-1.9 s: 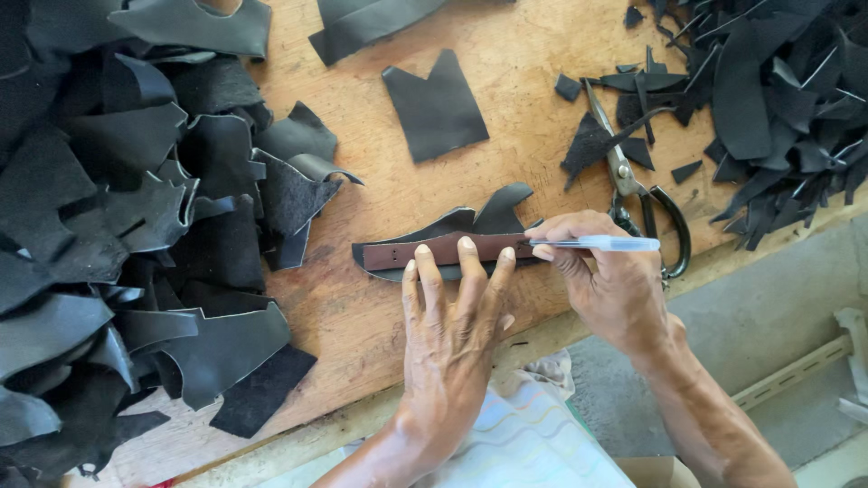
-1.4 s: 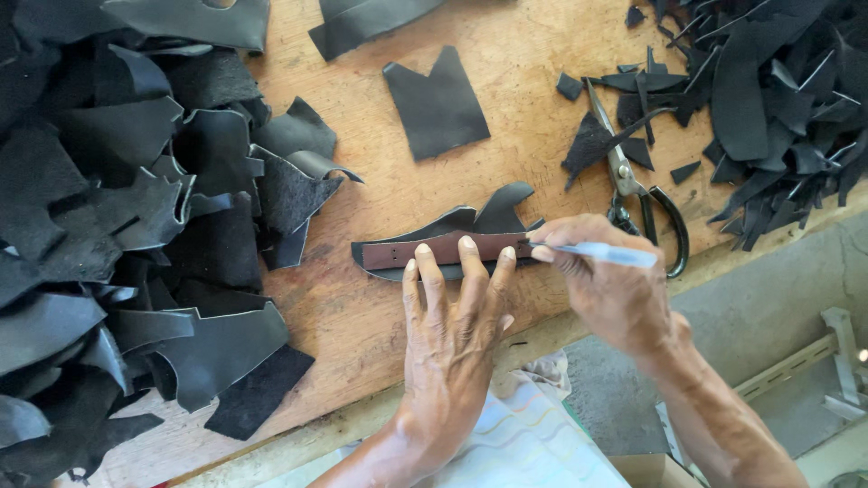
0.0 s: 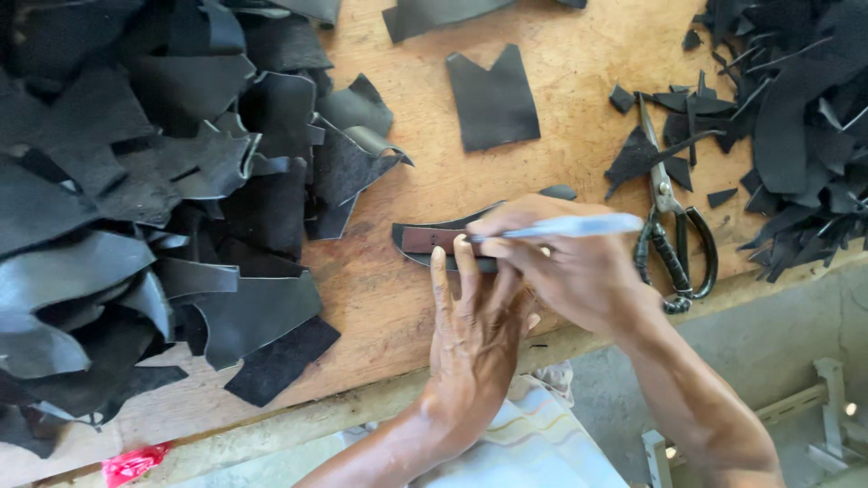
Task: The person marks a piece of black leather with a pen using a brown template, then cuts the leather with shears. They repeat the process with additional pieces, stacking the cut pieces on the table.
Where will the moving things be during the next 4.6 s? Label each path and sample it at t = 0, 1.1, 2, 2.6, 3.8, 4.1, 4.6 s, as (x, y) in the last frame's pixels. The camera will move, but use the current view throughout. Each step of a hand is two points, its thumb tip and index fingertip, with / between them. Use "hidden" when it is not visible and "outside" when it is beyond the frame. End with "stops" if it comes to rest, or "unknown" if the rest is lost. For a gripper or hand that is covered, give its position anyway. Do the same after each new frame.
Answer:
ballpoint pen: (556, 228) (495, 253) (448, 221) (443, 216) (526, 202) (461, 194) (524, 206)
left hand: (532, 317)/(529, 264) (521, 341)/(538, 287) (522, 341)/(543, 291) (526, 329)/(539, 286) (538, 316)/(545, 259) (531, 324)/(548, 269) (538, 315)/(543, 251)
right hand: (490, 250)/(485, 231) (452, 263)/(450, 248) (409, 254)/(406, 233) (408, 237)/(406, 223) (491, 220)/(472, 211) (426, 228)/(417, 211) (480, 226)/(466, 211)

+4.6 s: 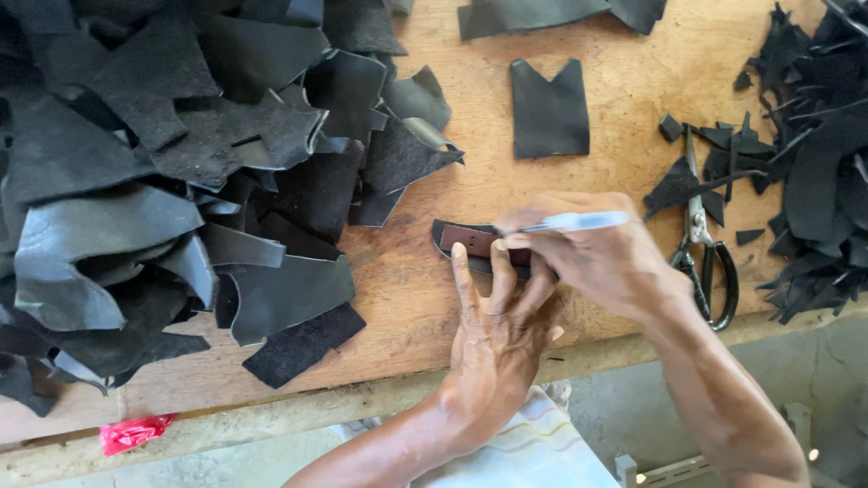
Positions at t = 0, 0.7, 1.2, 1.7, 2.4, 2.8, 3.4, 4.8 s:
ballpoint pen: (567, 224) (578, 223) (535, 209) (581, 214) (612, 225) (611, 222) (636, 242) (631, 242)
right hand: (520, 237)/(507, 220) (559, 235)/(548, 224) (499, 233)/(493, 226) (545, 232)/(528, 217) (573, 241)/(568, 226) (572, 240)/(566, 222) (588, 251)/(582, 241) (589, 255)/(578, 242)

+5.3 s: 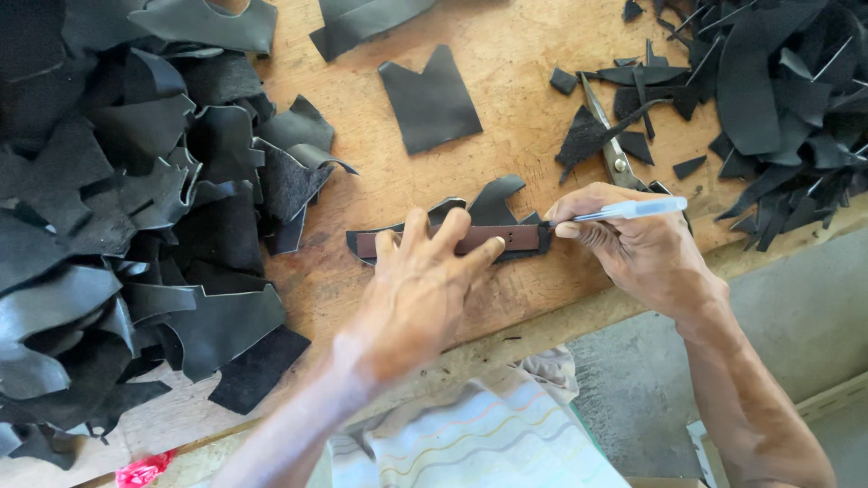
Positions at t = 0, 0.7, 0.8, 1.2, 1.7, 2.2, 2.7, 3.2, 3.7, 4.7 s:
ballpoint pen: (617, 211) (615, 230) (620, 231) (573, 271) (581, 274) (586, 273) (500, 277) (496, 272) (420, 285) (763, 150)
brown template strip: (468, 239) (468, 239) (468, 239) (468, 239) (468, 239) (468, 239) (468, 239) (468, 239) (468, 239) (598, 158)
left hand: (481, 284)/(496, 244) (446, 274)/(505, 238) (448, 270)/(507, 238) (439, 259)/(505, 234) (451, 251)/(512, 238) (429, 240)/(503, 231) (448, 270)/(480, 259) (439, 254)/(479, 252) (442, 248)/(488, 246) (440, 272)/(446, 234)
right hand: (565, 231)/(562, 215) (561, 252)/(559, 236) (563, 258)/(563, 240) (515, 273)/(514, 253) (514, 268)/(511, 256) (522, 274)/(518, 254) (455, 267)/(444, 256) (440, 266)/(430, 246) (387, 283)/(381, 262) (673, 178)/(660, 177)

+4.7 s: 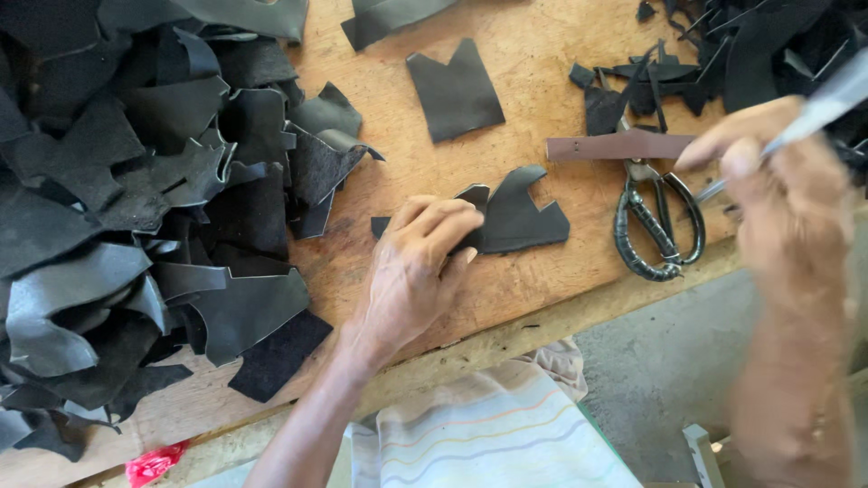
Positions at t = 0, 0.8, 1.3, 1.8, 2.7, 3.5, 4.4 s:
ballpoint pen: (793, 129) (560, 223) (571, 189) (553, 84) stops
brown template strip: (624, 145) (638, 163) stops
black-handled shears: (642, 172) (642, 172) (642, 172) (642, 172) (706, 252) (543, 320) (539, 311)
notched black leather piece: (519, 220) (519, 220) (519, 220) (519, 220) (515, 213) (458, 164) (474, 178)
curved black leather piece: (441, 217) (441, 217) (441, 217) (407, 204) (373, 225) stops
left hand: (467, 257)/(476, 218) (463, 263)/(474, 230) (472, 263)/(470, 231) (432, 266)/(415, 212) (501, 218)/(504, 208) (468, 189)/(459, 167) (490, 198)/(486, 183)
right hand: (703, 159)/(686, 161) (501, 241)/(506, 227) (506, 200)/(510, 196) (567, 127)/(577, 117) (742, 321)/(747, 268) (543, 403)/(531, 362) (519, 354)/(537, 350)

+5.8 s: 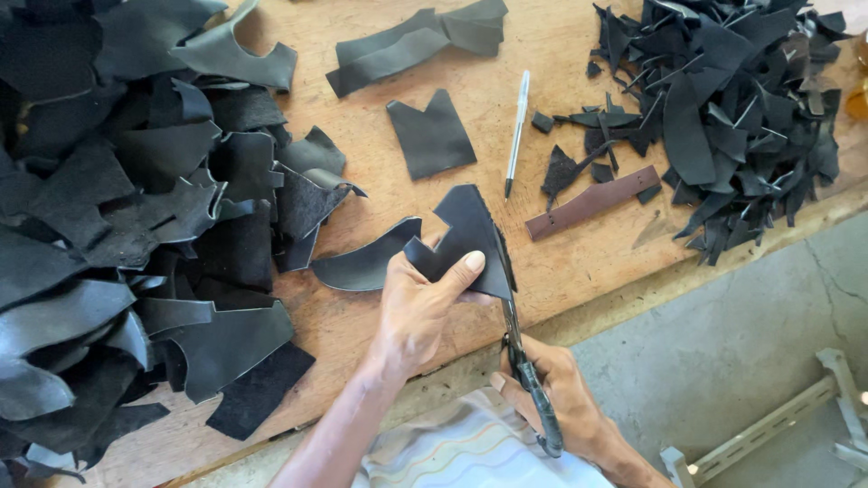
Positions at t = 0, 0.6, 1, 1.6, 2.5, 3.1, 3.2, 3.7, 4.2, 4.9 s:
black-handled shears: (515, 346) (553, 331) (531, 343) (526, 352) (533, 346) (520, 348) stops
notched black leather piece: (464, 241) (457, 240) (444, 255) (452, 258) (465, 226) (473, 242) stops
left hand: (481, 256)/(487, 244) (470, 246)/(490, 243) (459, 263)/(460, 269) (469, 280)/(461, 278) (495, 255)/(499, 264) (481, 278)/(471, 291) (481, 279)/(470, 290) (478, 278)/(478, 284) (478, 267)/(472, 282) (478, 266)/(475, 279)
right hand: (499, 378)/(514, 381) (528, 375)/(533, 364) (521, 404)/(528, 388) (516, 392)/(529, 400) (515, 398)/(520, 384) (508, 403)/(518, 394) (508, 401)/(519, 393) (507, 397)/(524, 396) (514, 396)/(525, 400) (513, 393)/(524, 400)

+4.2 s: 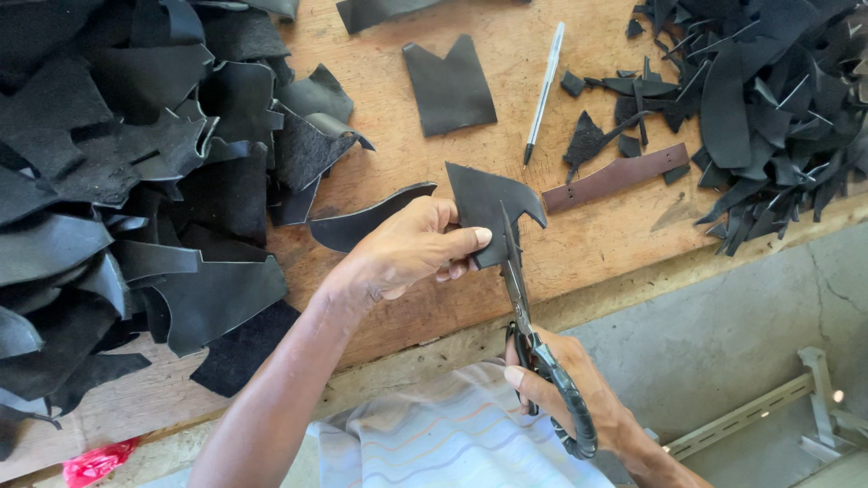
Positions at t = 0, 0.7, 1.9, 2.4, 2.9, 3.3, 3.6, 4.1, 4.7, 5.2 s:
black-handled shears: (523, 325) (523, 325) (527, 323) (525, 325) (525, 322) (532, 315) (530, 316) (527, 315) (538, 297) (532, 329)
notched black leather piece: (492, 209) (491, 207) (502, 229) (499, 229) (499, 238) (510, 246) (508, 247) (506, 247) (509, 258) (463, 249)
left hand: (488, 236)/(480, 251) (488, 235)/(483, 249) (489, 223)/(495, 261) (487, 225)/(493, 259) (490, 216)/(506, 241) (502, 225)/(513, 255) (500, 226)/(511, 255) (499, 225)/(510, 254) (527, 230)/(538, 238) (480, 235)/(492, 247)
right hand: (511, 372)/(521, 377) (509, 368)/(519, 377) (515, 372)/(523, 376) (512, 370)/(519, 379) (511, 375)/(521, 378) (519, 363)/(523, 367) (518, 360)/(521, 366) (510, 358)/(516, 365) (511, 341)/(520, 340) (519, 386)/(533, 372)

